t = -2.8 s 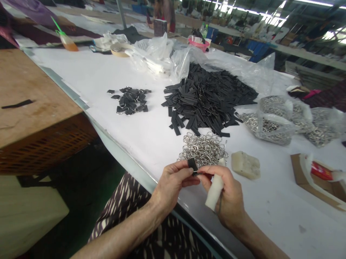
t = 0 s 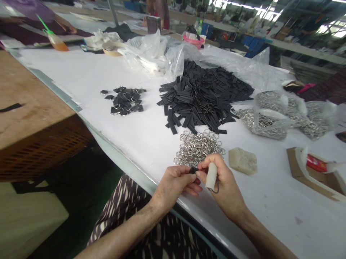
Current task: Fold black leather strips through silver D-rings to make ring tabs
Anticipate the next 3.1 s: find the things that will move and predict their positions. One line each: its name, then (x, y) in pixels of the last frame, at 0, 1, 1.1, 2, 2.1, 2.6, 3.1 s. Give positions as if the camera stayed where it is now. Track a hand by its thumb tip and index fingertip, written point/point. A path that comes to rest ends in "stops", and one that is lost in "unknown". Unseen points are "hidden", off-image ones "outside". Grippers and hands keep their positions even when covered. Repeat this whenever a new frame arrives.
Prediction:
white-handled needle tool: (211, 176) (211, 176) (211, 176) (214, 175) (223, 172) (257, 162) (268, 162)
right hand: (201, 172)/(204, 169) (201, 172)/(204, 169) (202, 171)/(205, 169) (203, 172)/(207, 169) (207, 169)/(213, 167) (239, 160)/(236, 161) (248, 159)/(244, 160)

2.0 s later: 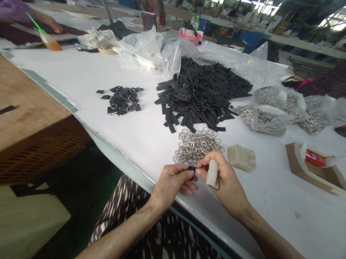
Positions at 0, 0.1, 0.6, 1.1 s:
white-handled needle tool: (212, 173) (222, 170) (255, 159) (267, 159)
right hand: (201, 170)/(205, 167) (206, 168)/(211, 165) (238, 158)/(235, 158) (247, 157)/(243, 157)

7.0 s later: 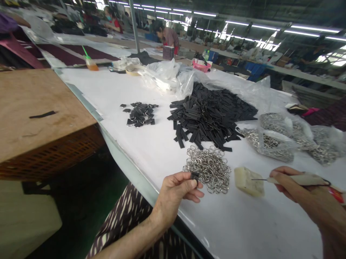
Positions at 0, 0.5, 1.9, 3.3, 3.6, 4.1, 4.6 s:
white-handled needle tool: hidden (310, 189) (251, 187) (231, 206) (229, 206) (227, 205) (253, 193)
folded black leather tab with D-ring: (195, 178) (201, 184) (209, 196) (205, 189) (205, 189) (203, 192) (156, 135)
left hand: (198, 180)/(198, 184) (204, 187)/(202, 190) (213, 202)/(214, 207) (207, 192)/(208, 196) (208, 194)/(209, 200) (206, 193)/(205, 204) (154, 138)/(155, 135)

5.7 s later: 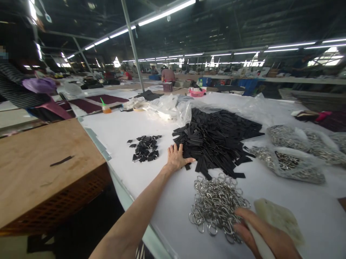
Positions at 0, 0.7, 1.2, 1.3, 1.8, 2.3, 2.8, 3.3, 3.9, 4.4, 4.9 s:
white-handled needle tool: (258, 240) (276, 242) (276, 236) (286, 229) (244, 208) (200, 171) (199, 167) (223, 185) (232, 217) (233, 220) (231, 232)
silver D-ring: hidden hidden hidden hidden (195, 205) (191, 203) (189, 202) (197, 205) (200, 207) (207, 209) (206, 213)
black leather strip: hidden hidden hidden hidden hidden hidden hidden (207, 194) (214, 228) (215, 230) (216, 237)
left hand: (195, 159)/(181, 144) (193, 175)/(197, 171) (201, 216)/(207, 217) (202, 211)/(208, 217) (196, 206)/(197, 209) (193, 204)/(193, 203) (191, 202)/(191, 202) (196, 204)/(196, 202) (200, 205)/(199, 204) (201, 206)/(207, 210) (205, 211)/(212, 213)
right hand: (237, 228)/(235, 214) (250, 226)/(247, 210) (256, 221)/(249, 215) (262, 214)/(258, 209) (233, 205)/(233, 208) (203, 173)/(197, 167) (200, 170)/(197, 165) (208, 191)/(215, 186) (215, 221)/(225, 219) (217, 224)/(227, 222) (219, 229)/(225, 230)

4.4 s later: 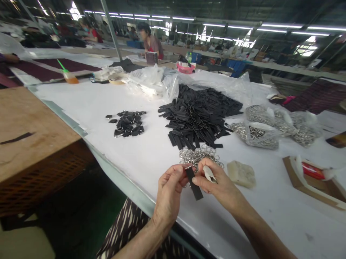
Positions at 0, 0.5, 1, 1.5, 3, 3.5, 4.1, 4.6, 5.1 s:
white-handled needle tool: (209, 174) (206, 183) (203, 185) (203, 191) hidden hidden (205, 192) (203, 186) (206, 184)
silver D-ring: (188, 168) (188, 172) (189, 176) (190, 182) hidden hidden (182, 186) (186, 184) (186, 184)
black leather strip: (194, 183) (194, 187) (194, 190) (195, 195) hidden hidden (181, 180) (184, 179) (185, 180)
left hand: (183, 167)/(188, 169) (187, 171)/(192, 172) (188, 176)/(189, 172) (192, 185)/(197, 179) unknown
right hand: (196, 179)/(204, 176) (197, 182)/(202, 182) (196, 186)/(200, 184) (194, 189)/(197, 189) unknown

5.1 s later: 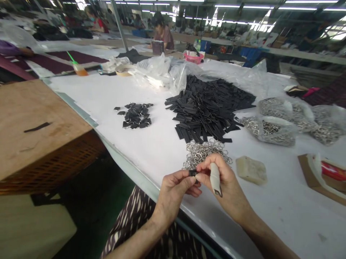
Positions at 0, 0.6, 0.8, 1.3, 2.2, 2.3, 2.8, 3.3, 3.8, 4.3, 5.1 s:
white-handled needle tool: (215, 178) (216, 178) (216, 179) (214, 180) (211, 180) (210, 180) (210, 180) (236, 171) (305, 165) (295, 160) (308, 164)
silver D-ring: (194, 176) (195, 176) (194, 176) (192, 177) (193, 180) (192, 180) (193, 178) (191, 188) (199, 188) (205, 190) (206, 190)
black leather strip: (193, 173) (194, 172) (193, 173) (192, 174) (193, 175) (192, 175) (193, 174) (191, 177) (200, 178) (205, 180) (205, 182)
left hand: (197, 177)/(199, 181) (198, 177)/(202, 170) (200, 178)/(206, 176) (197, 178)/(202, 184) (195, 178)/(199, 185) (195, 179)/(199, 183) (198, 178)/(201, 179) (198, 179)/(198, 182) (204, 181)/(206, 187) (212, 183)/(211, 186) (211, 184)/(212, 188)
right hand: (201, 175)/(206, 170) (200, 173)/(207, 172) (200, 174)/(206, 172) (198, 176)/(205, 173) (200, 176)/(203, 173) (199, 176)/(202, 174) (200, 176)/(201, 172) (215, 167)/(218, 168) (265, 156)/(268, 165) (274, 161)/(272, 166) (276, 162)/(274, 166)

